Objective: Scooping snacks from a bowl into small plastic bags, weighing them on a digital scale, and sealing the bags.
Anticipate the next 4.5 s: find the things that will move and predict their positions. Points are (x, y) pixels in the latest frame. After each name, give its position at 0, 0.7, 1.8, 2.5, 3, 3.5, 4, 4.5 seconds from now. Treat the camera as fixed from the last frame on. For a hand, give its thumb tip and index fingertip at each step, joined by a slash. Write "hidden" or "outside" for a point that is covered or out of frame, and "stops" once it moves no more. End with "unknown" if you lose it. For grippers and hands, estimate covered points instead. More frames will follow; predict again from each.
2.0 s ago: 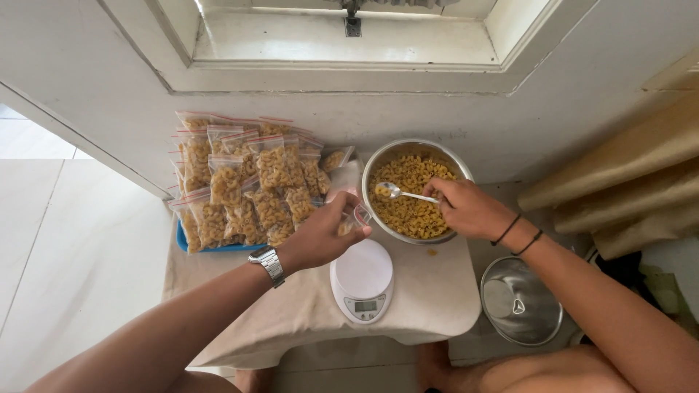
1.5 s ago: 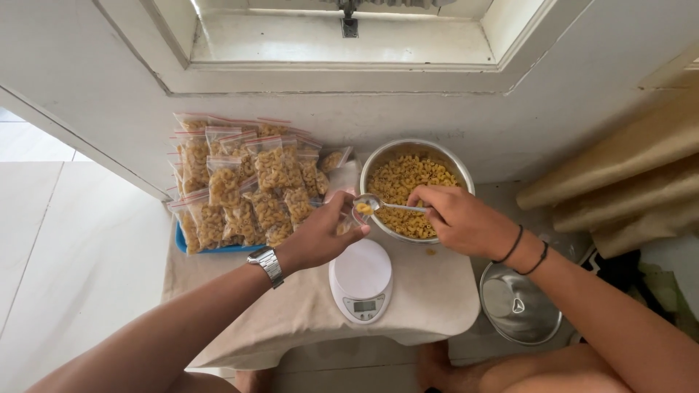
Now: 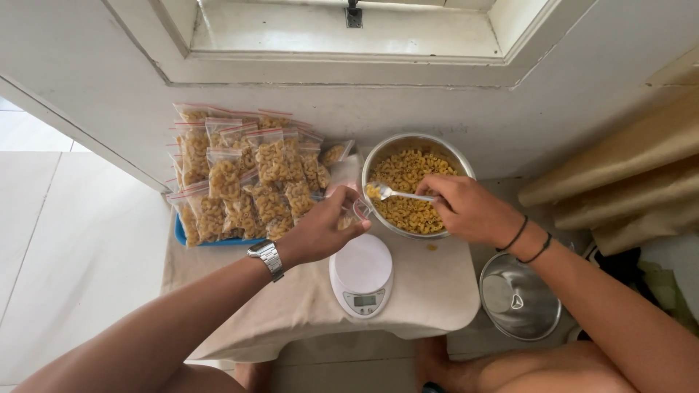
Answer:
metal spoon: (404, 195) (414, 206) (401, 192) (408, 199) (409, 202) (405, 202) (396, 203) (411, 192)
right hand: (439, 200)/(420, 193) (444, 211)/(428, 206) (440, 198)/(415, 186) (442, 208)/(420, 201) (441, 209)/(422, 207) (442, 209)/(418, 207) (439, 206)/(411, 202) (450, 210)/(427, 194)

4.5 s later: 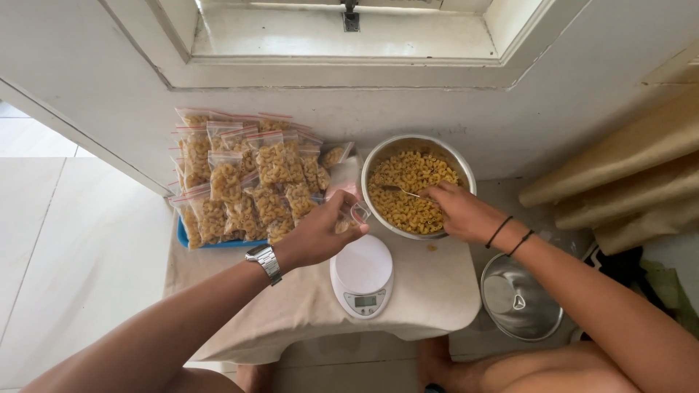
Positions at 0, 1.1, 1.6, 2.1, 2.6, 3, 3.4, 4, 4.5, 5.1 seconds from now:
metal spoon: (410, 193) (414, 193) (398, 207) (416, 189) (407, 201) (411, 192) (392, 204) (405, 195) (403, 202) (403, 202)
right hand: (449, 211)/(426, 195) (447, 203)/(427, 191) (438, 213)/(409, 204) (452, 204)/(429, 187) (436, 209)/(415, 198) (444, 201)/(425, 191) (435, 212)/(404, 204) (438, 216)/(416, 194) (433, 214)/(412, 205) (436, 212)/(415, 207)

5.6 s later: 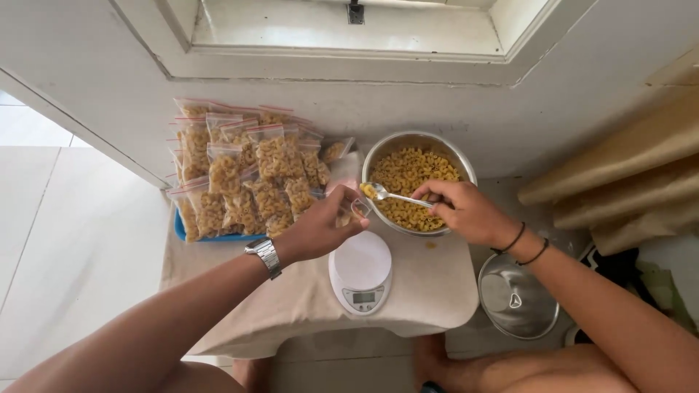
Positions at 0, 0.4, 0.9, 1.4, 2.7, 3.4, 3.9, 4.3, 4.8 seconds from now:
metal spoon: (400, 198) (398, 203) (407, 190) (407, 203) (409, 194) (416, 202) (406, 208) (407, 209) (406, 196)
right hand: (436, 207)/(417, 203) (436, 209)/(412, 204) (441, 202)/(422, 193) (443, 212)/(422, 207) (445, 204)/(423, 197) (447, 213)/(431, 203) (439, 217)/(422, 210) (441, 217)/(423, 209) (446, 206)/(422, 199)

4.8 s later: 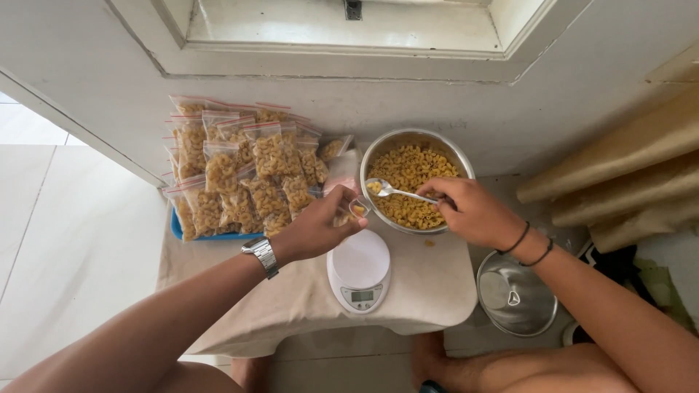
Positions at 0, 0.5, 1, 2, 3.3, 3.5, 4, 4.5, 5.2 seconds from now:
right hand: (444, 203)/(420, 196) (449, 207)/(427, 191) (432, 216)/(413, 207) (445, 203)/(420, 192) (442, 210)/(415, 199) (439, 209)/(410, 198) (432, 212)/(412, 204) (445, 204)/(421, 194) (448, 206)/(423, 187)

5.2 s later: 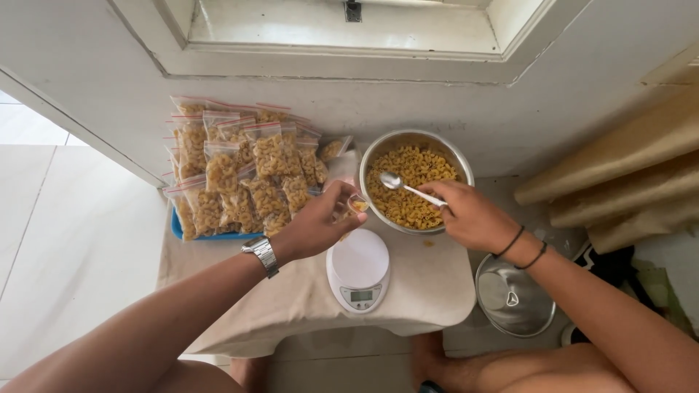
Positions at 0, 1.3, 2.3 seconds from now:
metal spoon: (414, 191) (394, 191) (394, 191)
small clear zip bag of snacks: (349, 210) (365, 222) (364, 230)
left hand: (368, 219)/(357, 197) (362, 208)/(360, 205) (363, 219)/(359, 218)
right hand: (448, 207)/(423, 188) (382, 210)/(371, 203) (372, 218)/(372, 218)

